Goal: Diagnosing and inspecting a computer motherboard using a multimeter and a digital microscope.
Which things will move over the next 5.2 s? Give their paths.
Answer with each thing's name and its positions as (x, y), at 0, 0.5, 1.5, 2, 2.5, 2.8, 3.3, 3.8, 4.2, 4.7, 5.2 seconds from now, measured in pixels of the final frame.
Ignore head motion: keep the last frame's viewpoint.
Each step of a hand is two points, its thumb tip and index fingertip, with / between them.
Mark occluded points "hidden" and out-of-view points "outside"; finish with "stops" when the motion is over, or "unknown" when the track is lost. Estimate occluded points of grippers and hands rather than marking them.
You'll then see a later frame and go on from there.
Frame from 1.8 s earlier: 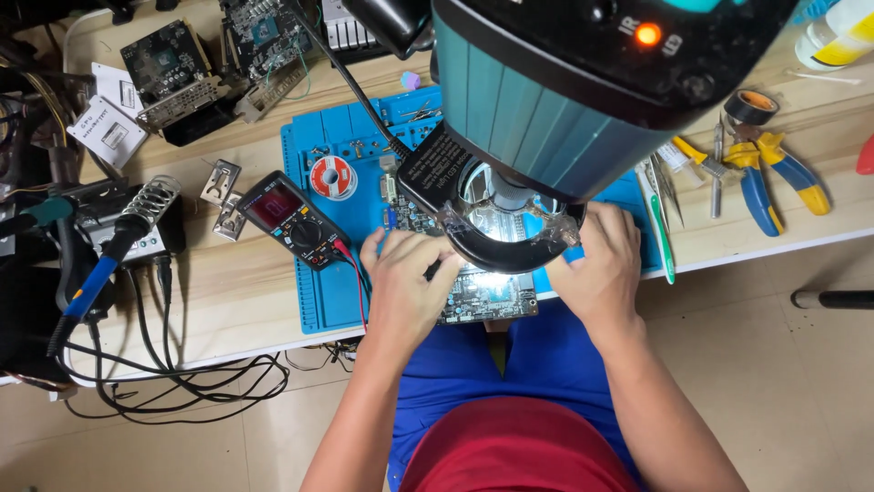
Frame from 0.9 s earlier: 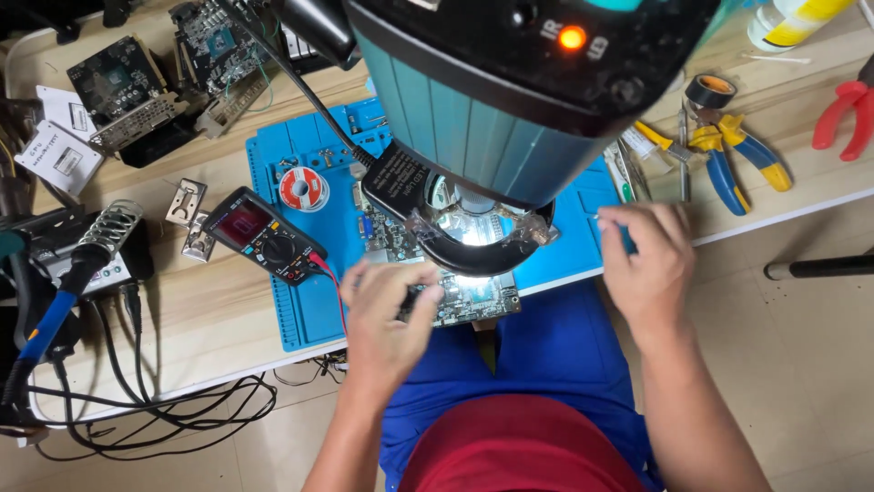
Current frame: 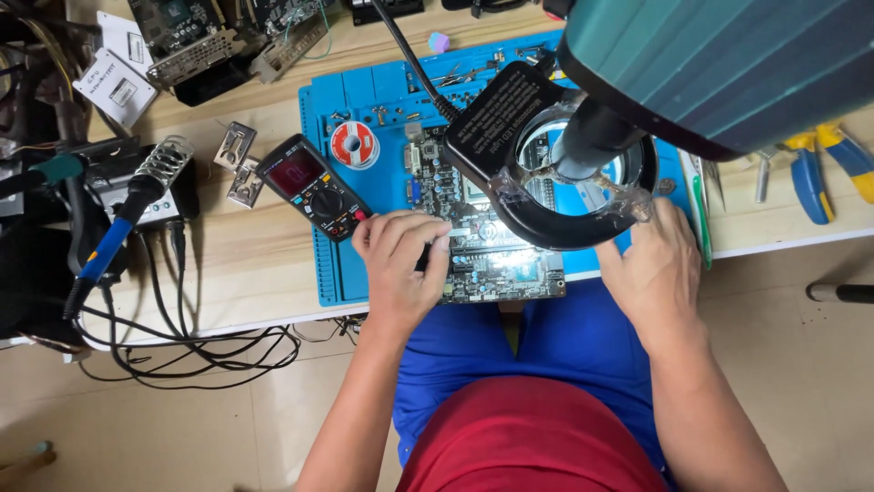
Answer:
computer motherboard: (486, 213) (486, 213) (495, 217) (500, 202) (494, 204) (499, 202) (513, 200) stops
black finned heatsink: (423, 257) (430, 256) (541, 261) (562, 260) hidden hidden hidden (558, 267) (595, 323) (572, 308) (588, 317)
left hand: (441, 232)/(452, 224) (451, 231)/(460, 225) (504, 223)/(517, 208) (482, 199)/(488, 191) (454, 203)/(455, 197) (457, 207)/(456, 200) (453, 226)/(449, 220) (521, 235)/(528, 233) (540, 209)/(537, 193) (622, 233)/(616, 207) (551, 308)/(510, 216)
right hand: (613, 222)/(624, 231) (598, 230)/(616, 226) (536, 260)/(548, 255) (549, 237)/(555, 252) (549, 240)/(556, 261) (549, 241)/(554, 259) (541, 246)/(556, 256) (546, 262)/(549, 251) (579, 313)/(568, 312) (544, 302)/(539, 319) (552, 304)/(547, 312)

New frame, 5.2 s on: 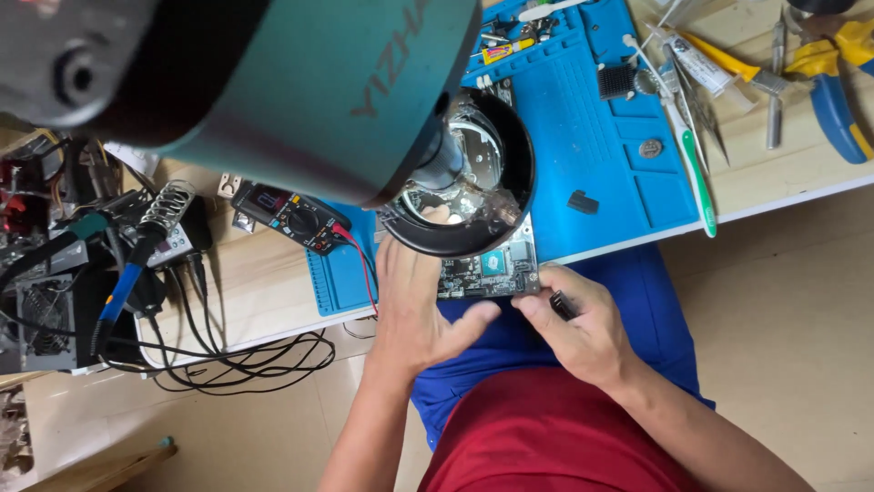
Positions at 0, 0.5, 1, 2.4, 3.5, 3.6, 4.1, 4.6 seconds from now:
computer motherboard: (457, 200) (380, 217) (334, 199) (448, 192) (415, 198) (415, 198) (418, 198) (373, 195)
black finned heatsink: (564, 306) (517, 296) (523, 269) (534, 273) stops
left hand: (500, 306)/(450, 216) (398, 266)/(374, 221) (314, 263)/(309, 245) (369, 228)/(382, 211) (379, 234)/(375, 224) (374, 233)/(374, 224) (372, 231)/(370, 223) (362, 255)/(338, 249)
right hand: (524, 296)/(522, 304) (514, 270)/(518, 272) (484, 261)/(494, 255) (498, 268)/(495, 267) (491, 266)/(482, 258) stops

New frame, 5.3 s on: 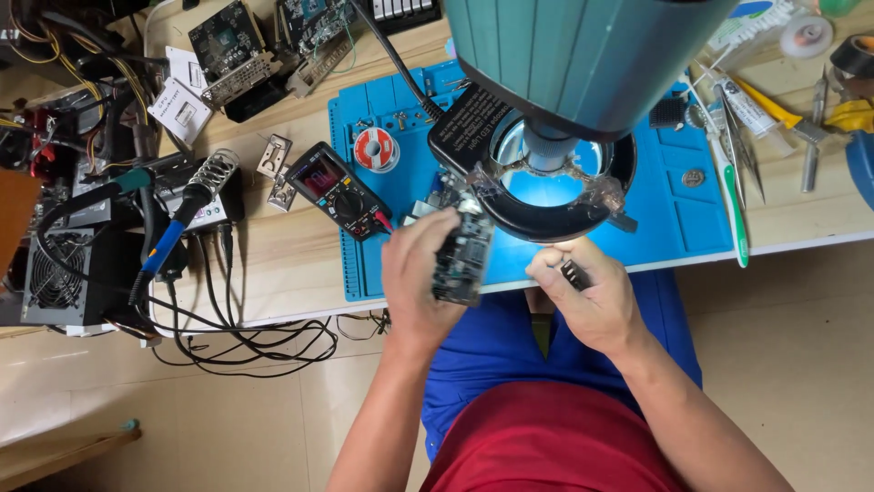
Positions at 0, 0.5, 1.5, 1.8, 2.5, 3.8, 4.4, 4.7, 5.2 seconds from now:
computer motherboard: (464, 216) (523, 224) (502, 219) (479, 217) (475, 214) (480, 213) (486, 209) (490, 208) (503, 214)
black finned heatsink: (575, 275) (602, 282) (612, 271) (582, 261) (579, 240) (591, 243) (593, 243) (585, 241) (599, 240)
left hand: (466, 258)/(459, 220) (536, 294)/(524, 245) (451, 238)/(419, 191) (435, 237)/(422, 225) (431, 241)/(412, 246) (452, 252)/(424, 238) (451, 239)/(432, 231) (448, 228)/(436, 218) (449, 219)/(437, 207)
right hand: (539, 267)/(536, 256) (564, 276)/(570, 224) (576, 283)/(573, 242) (555, 264)/(550, 242) (566, 238)/(580, 249) (569, 233)/(587, 244) (575, 235)/(588, 241) (567, 225)/(574, 232) (572, 221)/(593, 241)

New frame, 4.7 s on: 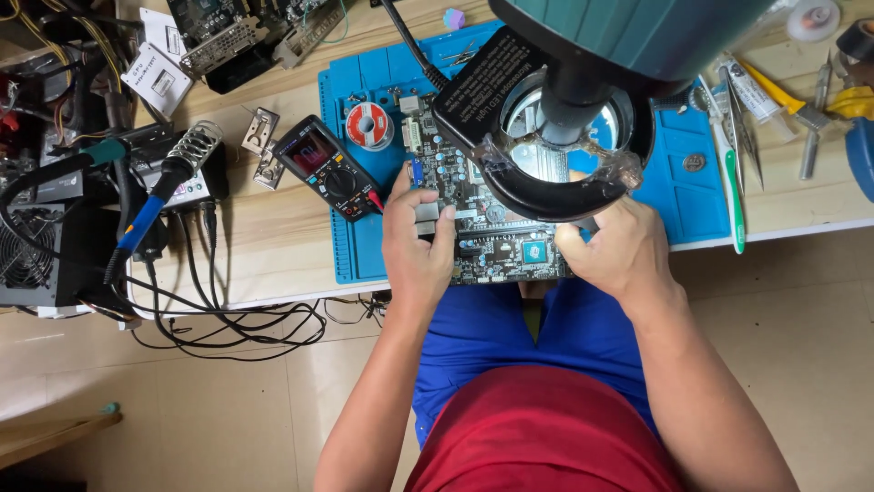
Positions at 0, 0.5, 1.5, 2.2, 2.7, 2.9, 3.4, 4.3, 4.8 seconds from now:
computer motherboard: (489, 191) (502, 198) (501, 205) (512, 199) (501, 199) (498, 198) (513, 193) (498, 168) (500, 176)
black finned heatsink: (584, 227) (599, 226) (548, 259) (463, 239) (412, 226) (418, 220) (431, 182) hidden hidden
left hand: (445, 211)/(433, 200) (446, 202)/(434, 189) (542, 282)/(521, 251) (471, 187)/(471, 172) (448, 213)/(402, 193) (447, 210)/(413, 198) (454, 176)/(439, 166) (441, 120)/(432, 106) (484, 168)/(474, 175)
right hand: (567, 210)/(574, 218) (572, 206)/(593, 227) (537, 264)/(547, 241) (517, 303)/(530, 251) (592, 150)/(597, 143) (569, 136)/(570, 101) (655, 137)/(645, 115) (627, 180)/(635, 176) (637, 193)/(632, 185)

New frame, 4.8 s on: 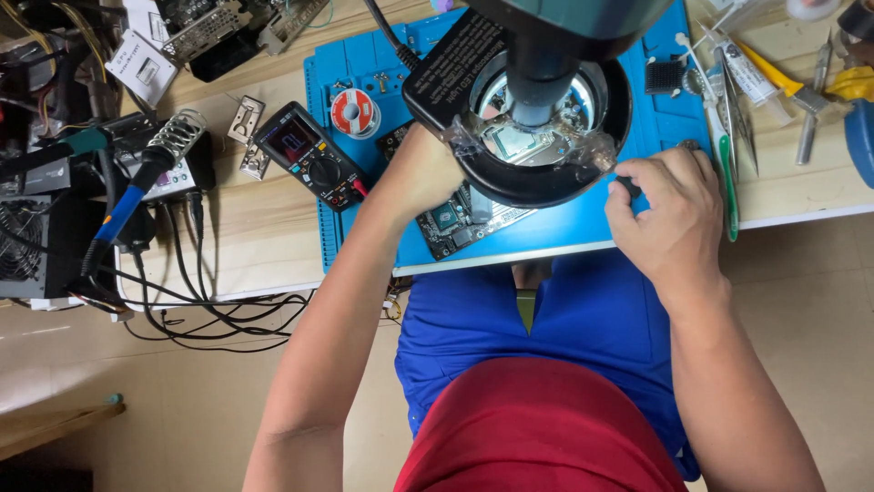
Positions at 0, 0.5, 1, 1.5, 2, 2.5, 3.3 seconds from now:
left hand: (469, 153)/(459, 161) (453, 156)/(449, 159) (452, 155)/(451, 149) (475, 183)/(466, 159) (470, 173)/(463, 159) stops

